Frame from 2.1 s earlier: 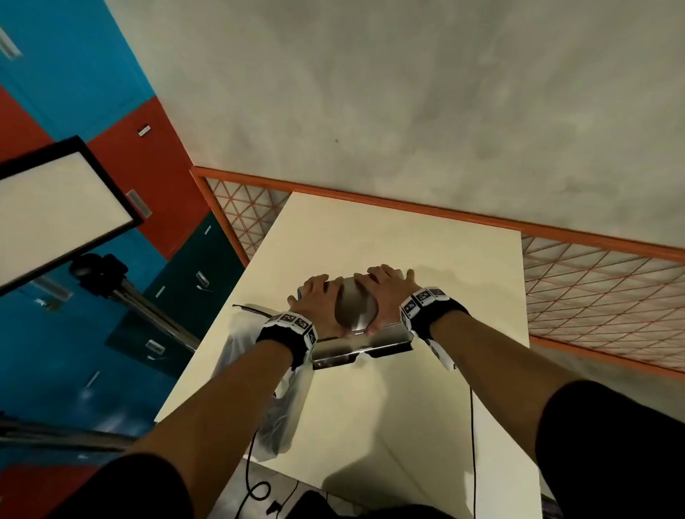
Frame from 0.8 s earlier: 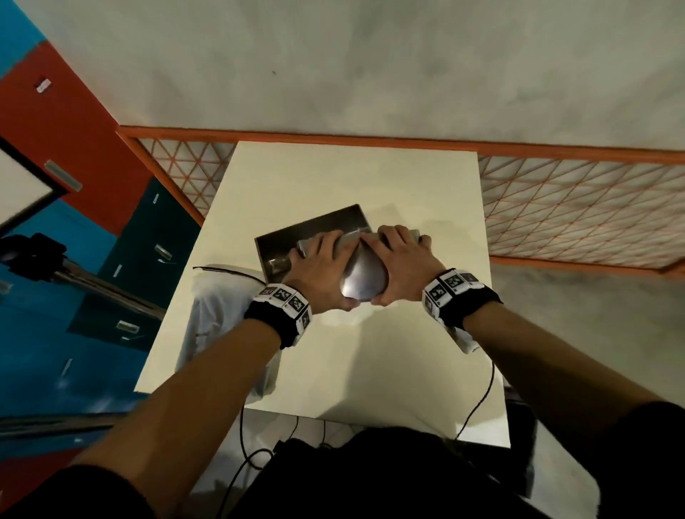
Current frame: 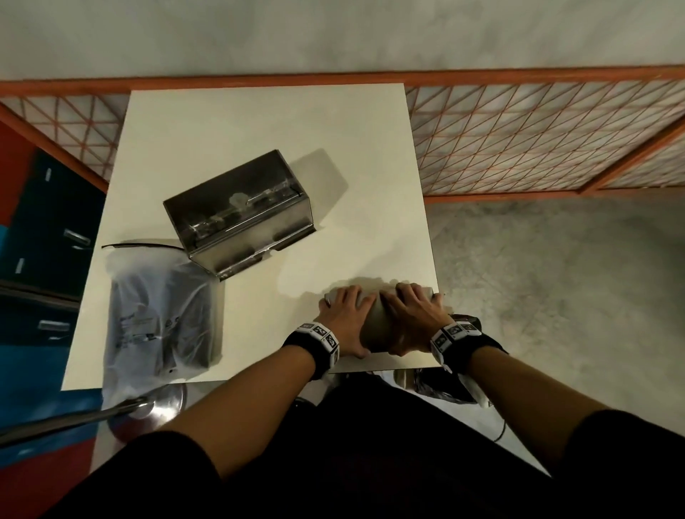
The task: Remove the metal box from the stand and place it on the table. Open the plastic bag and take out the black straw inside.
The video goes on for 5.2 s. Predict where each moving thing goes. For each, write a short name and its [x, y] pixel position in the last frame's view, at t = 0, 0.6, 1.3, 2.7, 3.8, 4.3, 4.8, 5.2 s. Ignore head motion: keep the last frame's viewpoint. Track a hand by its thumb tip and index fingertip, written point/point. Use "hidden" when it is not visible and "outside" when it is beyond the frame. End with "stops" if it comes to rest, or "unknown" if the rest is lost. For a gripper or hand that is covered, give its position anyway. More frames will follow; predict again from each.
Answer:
translucent plastic zip bag: [163, 318] [163, 318] [163, 318] [147, 306] [126, 316] [157, 285] [192, 277] [201, 271]
bundle of black straws: [179, 323] [179, 323] [179, 323] [147, 330] [126, 329] [152, 293] [191, 284] [200, 280]
left hand: [369, 356]/[371, 296] [370, 361]/[371, 301] [370, 361]/[370, 302] [159, 316]/[116, 315] [152, 344]/[129, 321] [161, 295]/[162, 304] [197, 291]/[187, 272] [184, 271]/[180, 269]
right hand: [392, 357]/[386, 294] [390, 364]/[384, 303] [389, 363]/[385, 304] [162, 317]/[175, 311] [161, 326]/[161, 303] [197, 287]/[192, 276] [234, 274]/[226, 266] [224, 218]/[225, 223]

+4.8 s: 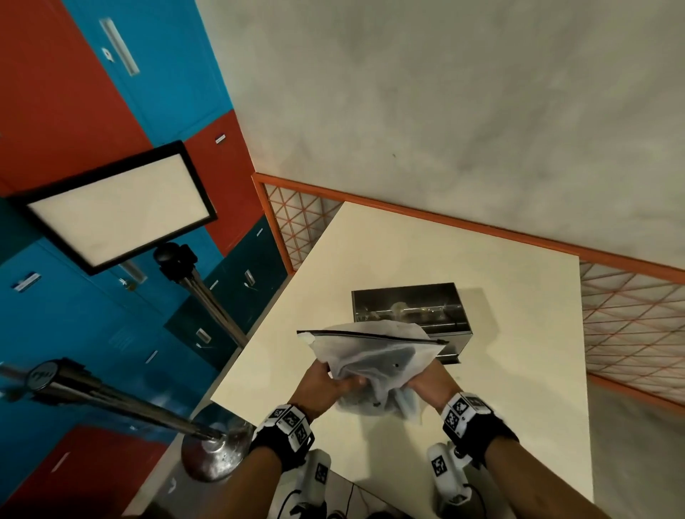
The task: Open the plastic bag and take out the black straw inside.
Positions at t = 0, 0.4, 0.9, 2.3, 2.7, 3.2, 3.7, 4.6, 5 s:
translucent plastic zip bag: [372, 367] [382, 366] [390, 358] [399, 371] [406, 373] [409, 369] [408, 365] [391, 368] [391, 363]
bundle of black straws: [375, 375] [384, 374] [387, 358] [414, 379] [419, 380] [412, 369] [408, 366] [392, 364] [392, 362]
left hand: [366, 379]/[360, 357] [364, 358]/[351, 350] [336, 312]/[314, 284] [439, 311]/[441, 310] [435, 313]/[436, 313] [410, 315]/[416, 313] [399, 313]/[404, 311] [382, 318]/[388, 313] [374, 314]/[378, 312]
right hand: [392, 376]/[394, 367] [412, 330]/[407, 333] [441, 303]/[434, 322] [450, 302]/[428, 319] [450, 305]/[434, 331] [466, 302]/[448, 329] [462, 302]/[445, 322] [402, 315]/[401, 319] [412, 315]/[415, 319]

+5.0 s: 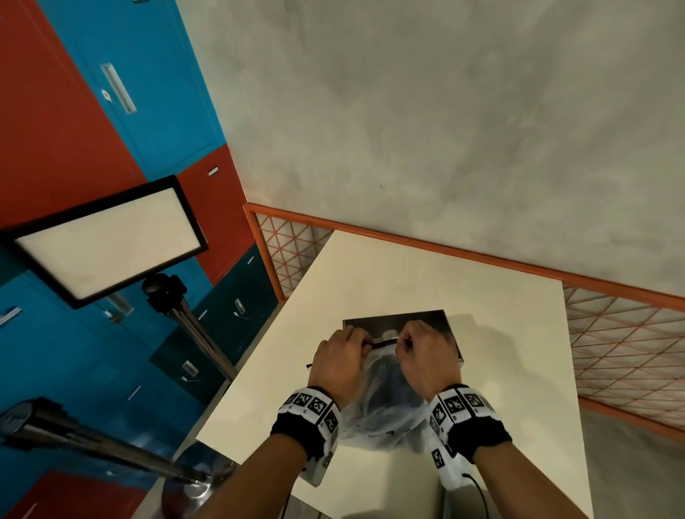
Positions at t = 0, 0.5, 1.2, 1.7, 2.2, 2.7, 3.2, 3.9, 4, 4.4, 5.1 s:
translucent plastic zip bag: [383, 395] [380, 396] [372, 398] [375, 397] [376, 395] [376, 394] [377, 398] [370, 396] [370, 395] [360, 398] [369, 410]
bundle of black straws: [384, 394] [382, 402] [375, 405] [376, 406] [376, 406] [377, 400] [379, 404] [382, 398] [377, 395] [370, 398] [370, 382]
left hand: [366, 344]/[369, 341] [356, 341]/[359, 340] [348, 346]/[350, 342] [336, 342]/[337, 342] [316, 346]/[324, 346] [324, 349]/[331, 343] [331, 347]/[342, 342] [310, 345]/[328, 339] [307, 346]/[326, 339] [314, 343]/[321, 349] [354, 402]/[354, 358]
right hand: [403, 344]/[406, 349] [386, 340]/[385, 340] [367, 346]/[371, 349] [373, 338]/[376, 344] [376, 335]/[379, 340] [378, 337]/[380, 340] [348, 346]/[347, 342] [384, 342]/[386, 345] [388, 343]/[394, 347] [397, 352]/[415, 364] [396, 391]/[389, 340]

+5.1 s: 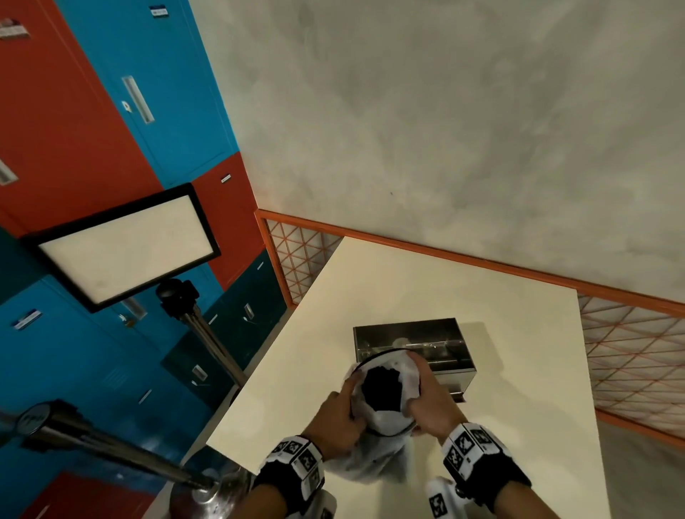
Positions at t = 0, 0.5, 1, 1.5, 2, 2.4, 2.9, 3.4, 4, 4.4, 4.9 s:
translucent plastic zip bag: [381, 419] [390, 416] [394, 408] [392, 407] [390, 407] [390, 411] [395, 414] [394, 414] [398, 422] stops
bundle of black straws: [382, 391] [382, 397] [386, 391] [387, 399] [389, 397] [392, 409] [395, 411] [394, 412] [397, 412] [396, 409] [392, 407]
left hand: [365, 411]/[365, 366] [361, 422]/[357, 364] [379, 418]/[366, 360] [377, 432]/[361, 368] [367, 424]/[358, 363] [387, 435]/[362, 369] [381, 440]/[375, 399] [383, 445]/[375, 393] [381, 437]/[369, 402] [382, 435]/[368, 399] [383, 434]/[381, 399]
right hand: [408, 401]/[401, 349] [414, 402]/[402, 361] [415, 399]/[412, 356] [413, 422]/[409, 370] [411, 415]/[402, 374] [421, 416]/[402, 385] [404, 381]/[408, 389] [405, 376]/[409, 379] [408, 384]/[402, 380] [426, 390]/[424, 395] [426, 418]/[426, 412]

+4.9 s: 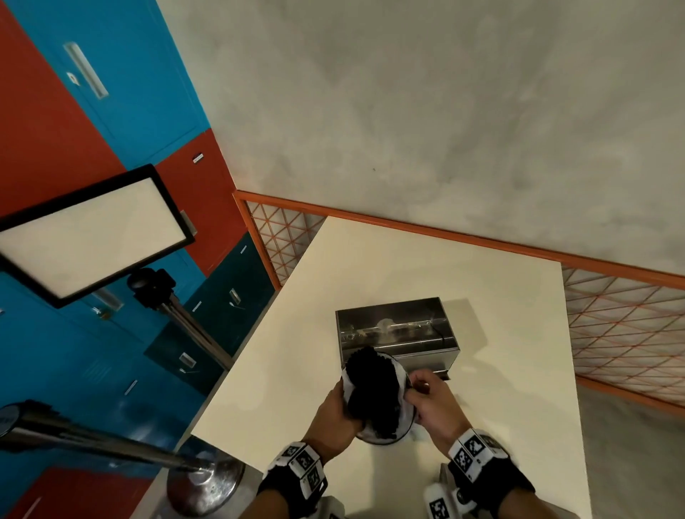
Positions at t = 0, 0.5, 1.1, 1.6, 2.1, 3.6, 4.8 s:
translucent plastic zip bag: [381, 403] [379, 404] [379, 401] [384, 399] [392, 405] [368, 416] [410, 318]
bundle of black straws: [375, 391] [375, 387] [376, 382] [374, 388] [379, 389] [350, 372] [378, 327]
left hand: [365, 417]/[364, 383] [366, 420]/[357, 367] [362, 414]/[340, 365] [374, 420]/[357, 369] [388, 429]/[364, 363] [355, 404]/[339, 370] [360, 327]/[354, 304]
right hand: [408, 400]/[408, 394] [414, 396]/[410, 391] [422, 405]/[414, 381] [381, 426]/[389, 377] [397, 421]/[400, 384] [355, 412]/[359, 368] [402, 313]/[385, 280]

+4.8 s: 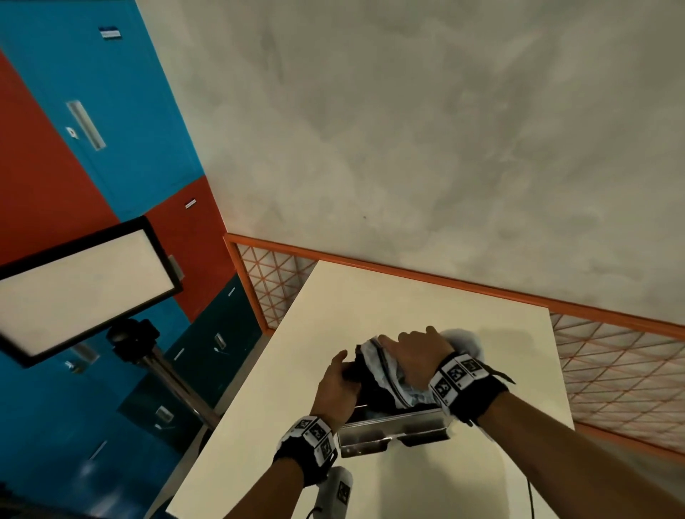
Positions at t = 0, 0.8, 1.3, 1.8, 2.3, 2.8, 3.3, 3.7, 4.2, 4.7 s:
translucent plastic zip bag: [407, 375] [412, 382] [411, 379] [399, 367] [411, 370] [392, 368] [398, 365] [417, 361] [399, 363] [409, 366]
bundle of black straws: [375, 385] [389, 393] [390, 393] [390, 388] [396, 391] [386, 393] [391, 390] [400, 388] [395, 386] [400, 393]
left hand: [355, 384]/[348, 358] [364, 369]/[371, 373] [359, 369]/[364, 378] [359, 367]/[369, 372] [357, 369]/[363, 381] [364, 364]/[370, 368] [364, 371]/[369, 380] [379, 394]/[374, 381] [399, 403]/[368, 366] [404, 410]/[378, 362]
right hand: [399, 371]/[381, 336] [408, 343]/[405, 324] [420, 377]/[432, 348] [414, 345]/[407, 319] [427, 345]/[438, 319] [397, 350]/[403, 338] [416, 340]/[408, 322] [428, 332]/[435, 314] [399, 359]/[415, 337] [401, 360]/[410, 361]

